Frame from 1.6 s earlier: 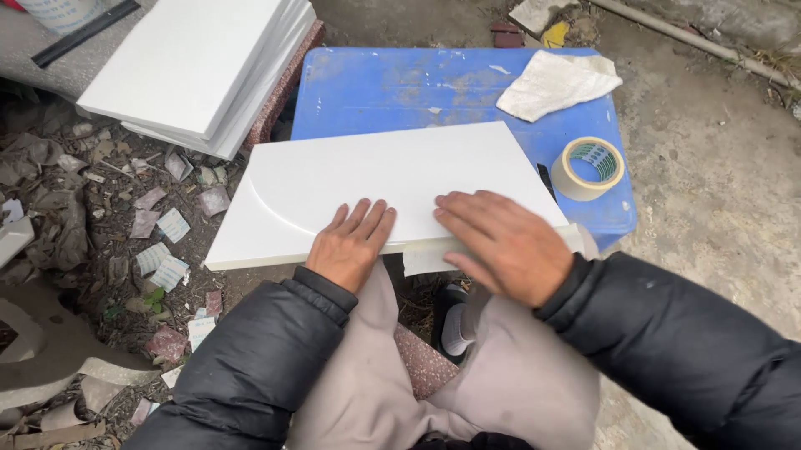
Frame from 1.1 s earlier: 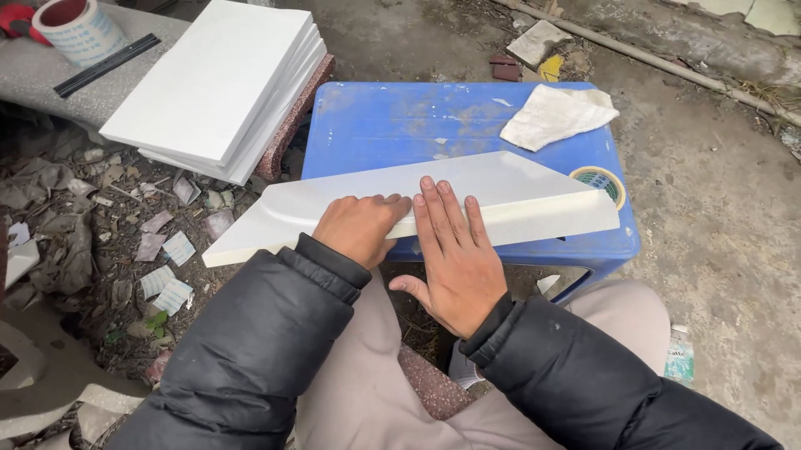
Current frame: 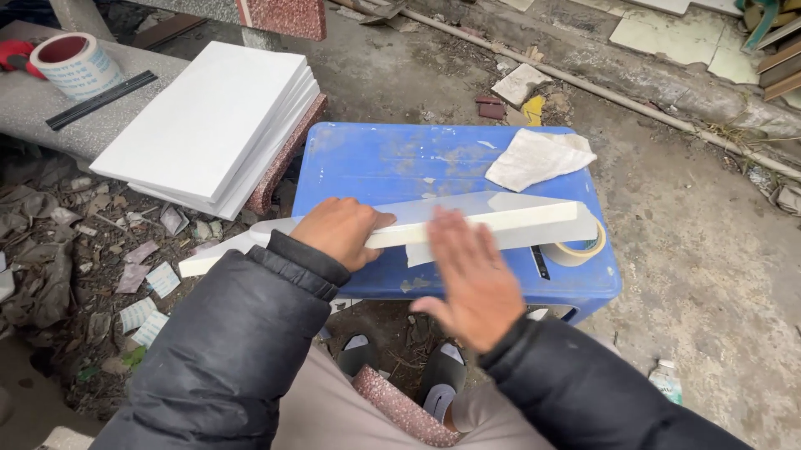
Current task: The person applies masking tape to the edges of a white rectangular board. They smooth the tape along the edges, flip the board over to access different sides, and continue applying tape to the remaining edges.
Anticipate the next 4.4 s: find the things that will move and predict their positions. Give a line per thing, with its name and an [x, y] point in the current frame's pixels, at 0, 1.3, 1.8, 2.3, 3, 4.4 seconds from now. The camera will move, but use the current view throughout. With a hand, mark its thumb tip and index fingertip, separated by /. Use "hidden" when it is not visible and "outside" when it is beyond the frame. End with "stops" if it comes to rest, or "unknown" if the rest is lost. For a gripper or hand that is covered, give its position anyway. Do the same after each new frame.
white rectangular board: [390, 230] [384, 183] [357, 181] [365, 178] [369, 173] [387, 190]
left hand: [382, 250]/[373, 228] [402, 202]/[393, 152] [428, 152]/[423, 134] [422, 152]/[417, 126] [464, 135]/[451, 118] [426, 189]/[424, 162]
right hand: [411, 314]/[430, 225] [425, 163]/[420, 151] [471, 145]/[462, 128] [534, 137]/[529, 115] [536, 130]/[531, 109] [500, 197]/[525, 144]

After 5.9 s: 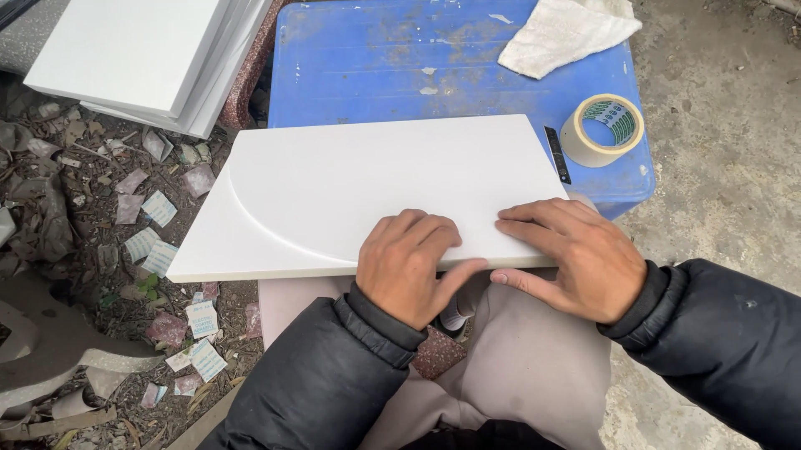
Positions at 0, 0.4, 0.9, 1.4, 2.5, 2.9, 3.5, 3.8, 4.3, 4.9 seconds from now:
left hand: [487, 258]/[455, 248] [452, 252]/[456, 249] [462, 252]/[462, 251] [456, 248]/[461, 248] [447, 263]/[454, 253] [434, 272]/[411, 248] [431, 244]/[446, 230] [396, 246]/[427, 237] [441, 276]/[416, 221] [384, 261]/[414, 229]
right hand: [496, 281]/[497, 223] [497, 274]/[497, 226] [499, 266]/[496, 237] [502, 256]/[498, 243] [509, 269]/[505, 253] [528, 269]/[556, 245] [523, 254]/[496, 230] [553, 252]/[521, 239] [513, 266]/[504, 215] [570, 261]/[569, 192]

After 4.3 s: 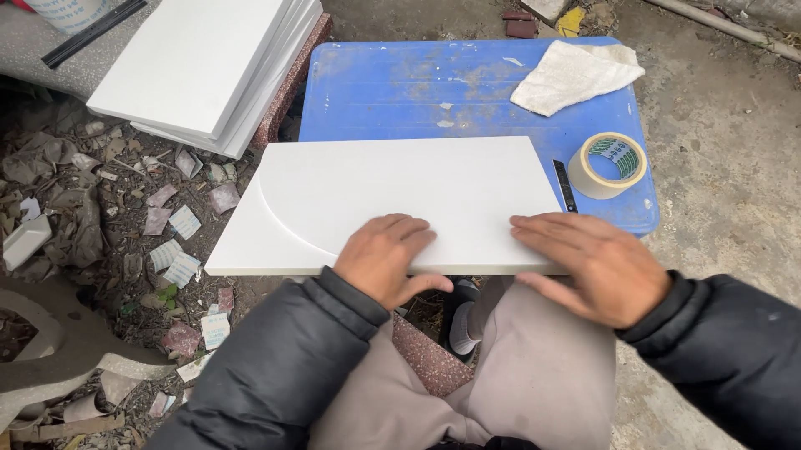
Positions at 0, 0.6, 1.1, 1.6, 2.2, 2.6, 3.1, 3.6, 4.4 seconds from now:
white rectangular board: [397, 205] [394, 205] [396, 207] [393, 208] [374, 196] [289, 192] [286, 204] [284, 214] [279, 216]
left hand: [452, 288]/[431, 236] [399, 273]/[428, 245] [404, 292]/[427, 247] [499, 288]/[478, 226] [482, 249]/[516, 215] [417, 233]/[452, 208] [471, 280]/[473, 272] [466, 266]/[455, 207] [395, 370]/[381, 244]
right hand: [521, 281]/[513, 232] [576, 281]/[576, 216] [582, 280]/[555, 201] [588, 242]/[575, 216] [559, 238]/[516, 165] [429, 232]/[425, 191] [423, 252]/[424, 217] [433, 258]/[428, 214] [428, 265]/[414, 231]

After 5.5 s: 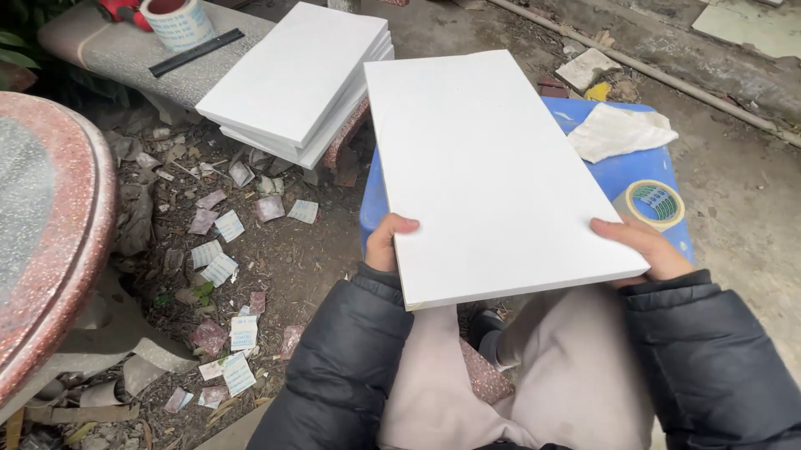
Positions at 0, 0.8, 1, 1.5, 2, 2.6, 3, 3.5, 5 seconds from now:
white rectangular board: [482, 175] [493, 213] [495, 216] [496, 217] [509, 210] stops
cream masking tape roll: [651, 207] [651, 207] [651, 207] [644, 212] [580, 188] [534, 234] stops
left hand: [415, 223]/[434, 192] [401, 224]/[408, 236] [403, 278]/[403, 248] [410, 320]/[410, 293] [508, 289]/[481, 221] [523, 272]/[513, 237] [518, 265]/[513, 234] [507, 264]/[503, 245] [487, 267]/[482, 258]
right hand: [594, 221]/[588, 224] [582, 266]/[571, 263] [579, 261]/[609, 306] [646, 239]/[646, 208] [610, 213]/[603, 188] [526, 298]/[529, 235] [526, 283]/[527, 241] [518, 280]/[525, 240] [515, 274]/[520, 244]

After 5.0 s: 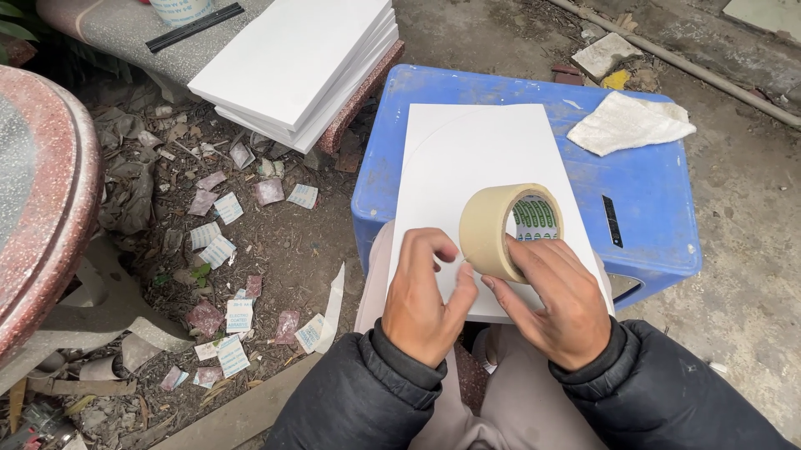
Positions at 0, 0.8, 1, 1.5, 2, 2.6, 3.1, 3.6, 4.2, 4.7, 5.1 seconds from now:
cream masking tape roll: [511, 231] [520, 234] [513, 239] [525, 247] [507, 229] [531, 226] [529, 267] [548, 267] [545, 261] [569, 245] [576, 252]
left hand: [461, 265]/[456, 255] [463, 259]/[474, 245] [468, 252]/[463, 249] [475, 247]/[454, 249] [489, 245]/[446, 194] [473, 235]/[483, 243] [476, 248]/[446, 245] [493, 262]/[453, 191] [496, 228]/[496, 236] [502, 257]/[476, 231] [505, 268]/[501, 277]
right hand: [493, 274]/[498, 241] [488, 270]/[496, 246] [486, 276]/[489, 253] [496, 263]/[514, 259] [492, 274]/[501, 258] [505, 254]/[517, 240] [502, 268]/[517, 251] [523, 259]/[537, 267] [532, 240]/[536, 261] [515, 264]/[544, 255] [518, 278]/[540, 269]

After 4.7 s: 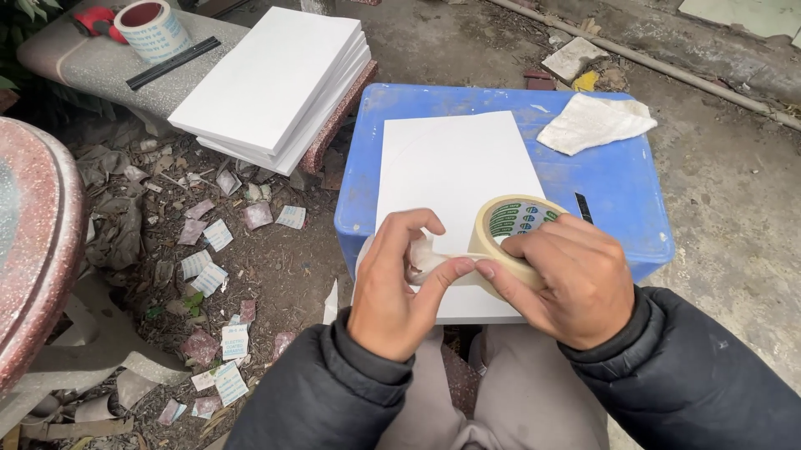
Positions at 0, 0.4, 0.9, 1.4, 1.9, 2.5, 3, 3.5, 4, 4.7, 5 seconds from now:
cream masking tape roll: [521, 243] [528, 248] [584, 229] [546, 240] [494, 255] [473, 254] [478, 271] [523, 261] [554, 240] [639, 192] [691, 170]
torn scrap of masking tape: [429, 257] [437, 270] [236, 221] [240, 326] [303, 413] hidden hidden hidden hidden hidden hidden
left hand: [467, 259]/[441, 237] [473, 270]/[471, 278] [258, 232]/[242, 205] [231, 307]/[233, 308] [254, 290]/[238, 244] [456, 266]/[444, 264] [442, 259]/[440, 241] [315, 232]/[306, 230] [239, 243]/[232, 244] [326, 218]/[288, 180] [596, 275]/[537, 119]
right hand: [482, 265]/[508, 254] [482, 278]/[504, 268] [597, 224]/[605, 229] [545, 230]/[559, 237] [483, 271]/[498, 252] [475, 283]/[470, 246] [454, 309]/[478, 282] [502, 256]/[528, 264] [521, 248]/[562, 250] [576, 210]/[644, 221] [601, 219]/[678, 211]

